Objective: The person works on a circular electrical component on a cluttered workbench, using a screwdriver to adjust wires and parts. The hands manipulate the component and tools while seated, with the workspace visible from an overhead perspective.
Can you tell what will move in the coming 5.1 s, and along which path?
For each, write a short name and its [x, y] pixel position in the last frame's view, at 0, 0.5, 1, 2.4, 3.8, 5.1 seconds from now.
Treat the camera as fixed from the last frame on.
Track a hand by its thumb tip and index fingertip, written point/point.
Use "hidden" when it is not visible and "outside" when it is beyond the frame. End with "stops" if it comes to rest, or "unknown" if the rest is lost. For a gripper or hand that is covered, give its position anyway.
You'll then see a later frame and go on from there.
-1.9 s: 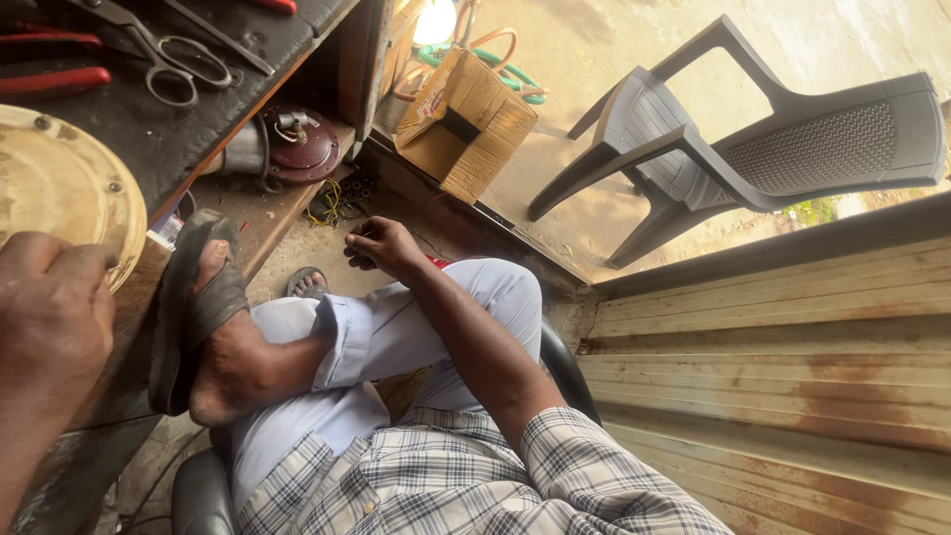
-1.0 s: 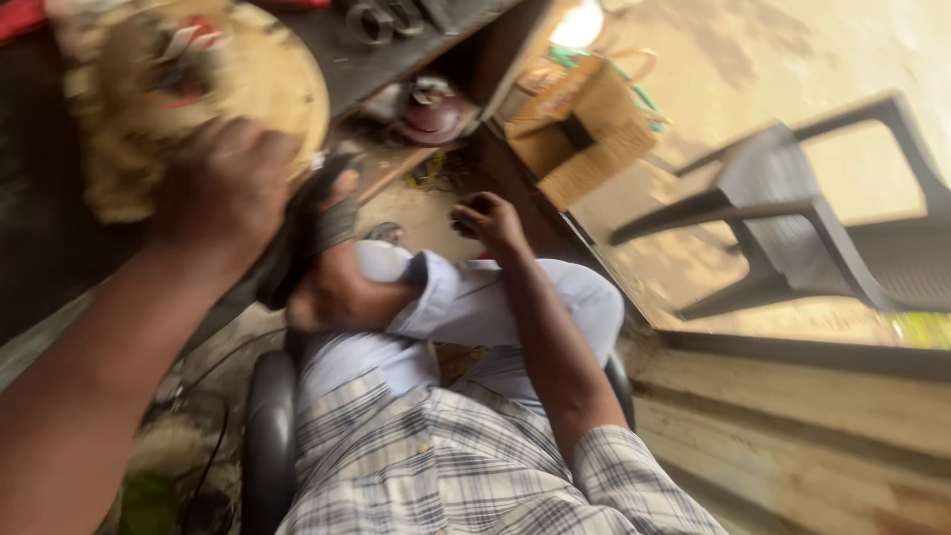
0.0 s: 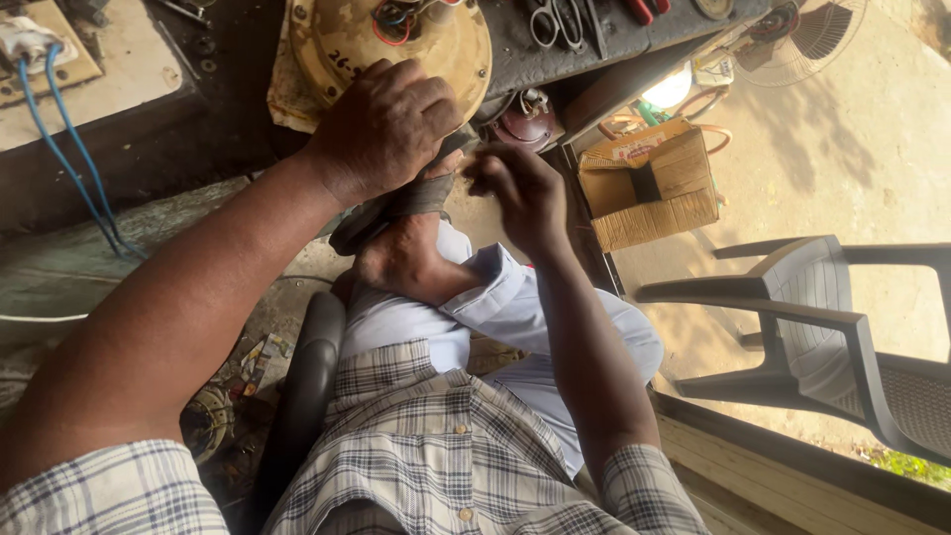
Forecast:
round cream ceiling fan motor housing: [391, 37] [391, 37] [384, 44] [413, 53] [428, 41] [404, 43]
left hand: [452, 155]/[447, 122] [475, 150]/[438, 109] [425, 157]/[407, 93] [454, 156]/outside [452, 147]/outside [734, 484]/[717, 455]
right hand: [492, 164]/[482, 156] [472, 107]/[449, 104] [463, 121]/[449, 116] [456, 131]/[461, 119] [459, 118]/[458, 118] [454, 119]/[459, 113]

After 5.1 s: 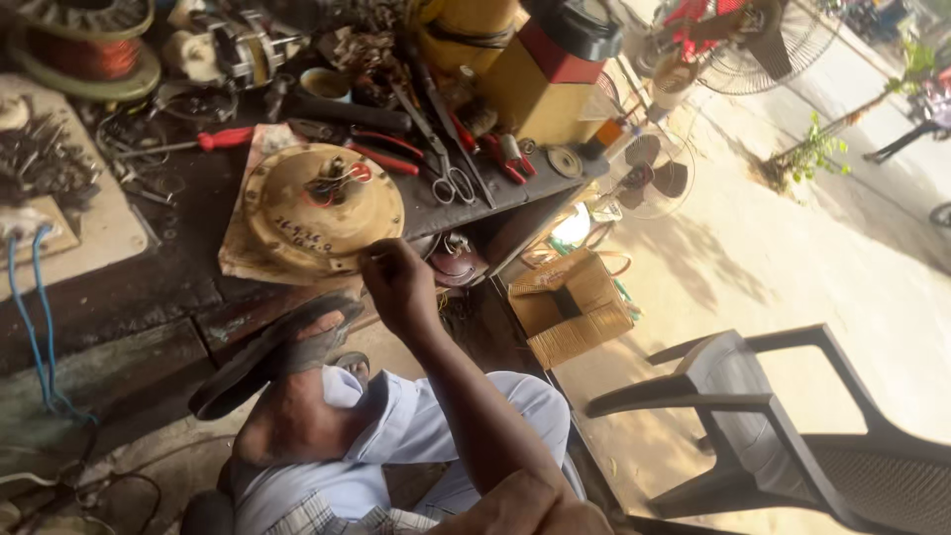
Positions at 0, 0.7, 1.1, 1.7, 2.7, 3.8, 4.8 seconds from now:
round cream ceiling fan motor housing: [322, 210] [311, 214] [303, 215] [305, 224] [320, 214] [329, 212] [319, 216]
left hand: [595, 520]/[575, 494] [332, 285]/[284, 174] [328, 289]/[280, 189] [325, 291]/[269, 189] [312, 249]/[257, 209] [329, 251]/[281, 202] [320, 252]/[275, 208]
right hand: [365, 260]/[370, 256] [353, 270]/[359, 260] [349, 268]/[360, 259] [351, 288]/[356, 277] [385, 244]/[391, 241] [385, 254]/[386, 242] [379, 260]/[375, 253]

